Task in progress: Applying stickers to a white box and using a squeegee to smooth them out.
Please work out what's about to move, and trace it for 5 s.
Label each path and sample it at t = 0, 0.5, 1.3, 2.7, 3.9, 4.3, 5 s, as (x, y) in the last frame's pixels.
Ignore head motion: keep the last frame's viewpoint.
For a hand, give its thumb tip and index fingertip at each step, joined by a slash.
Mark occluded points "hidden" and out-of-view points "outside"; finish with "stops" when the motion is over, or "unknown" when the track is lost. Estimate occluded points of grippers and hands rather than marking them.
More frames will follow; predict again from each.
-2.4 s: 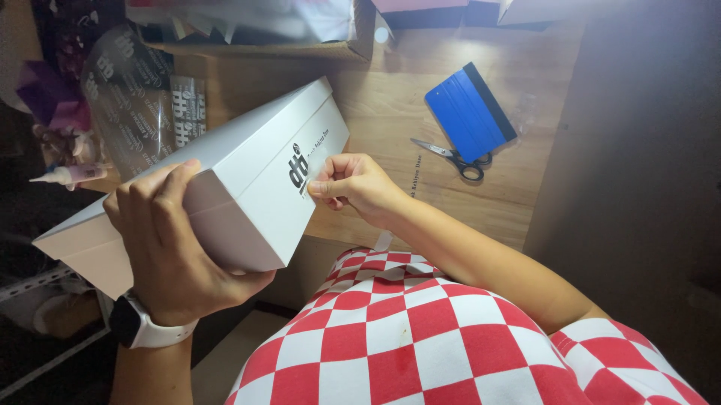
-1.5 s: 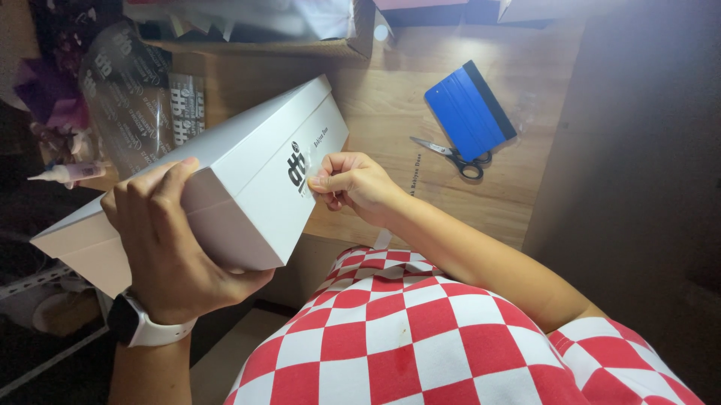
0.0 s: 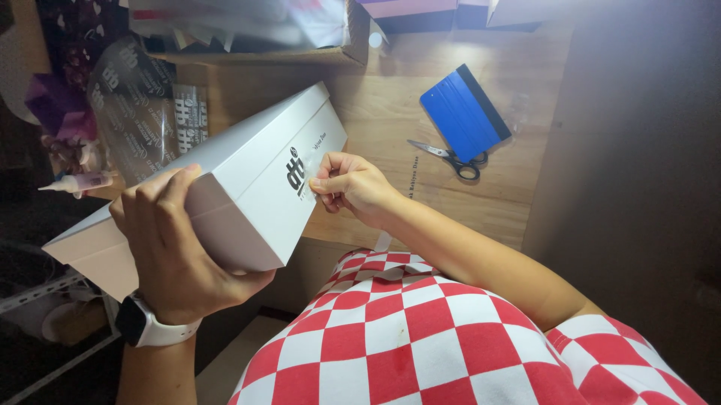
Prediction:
white box with black logo: (231, 189) (231, 190) (229, 187) (224, 173) stops
left hand: (275, 249)/(189, 168) (276, 248)/(189, 168) (274, 246)/(186, 165) (264, 240)/(178, 146) stops
right hand: (310, 186)/(326, 184) (311, 184)/(329, 184) (309, 170)/(322, 181) stops

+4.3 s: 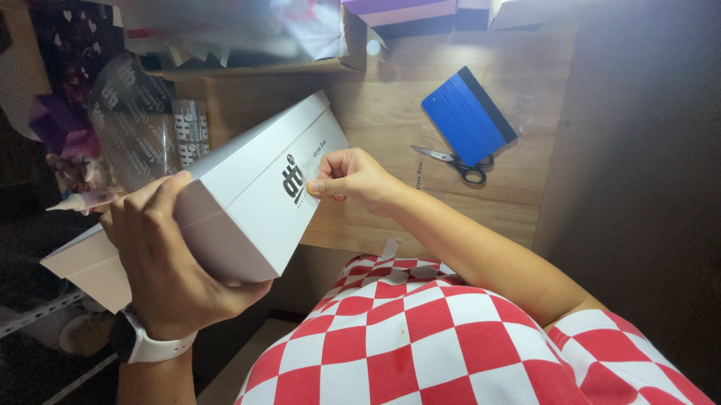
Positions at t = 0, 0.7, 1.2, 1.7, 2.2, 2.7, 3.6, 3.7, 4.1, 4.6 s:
right hand: (309, 189)/(329, 187) (310, 187)/(330, 187) (311, 188)/(331, 184) (313, 185)/(333, 184) (322, 178)/(322, 176) (316, 195)/(319, 191) (310, 190)/(323, 185) stops

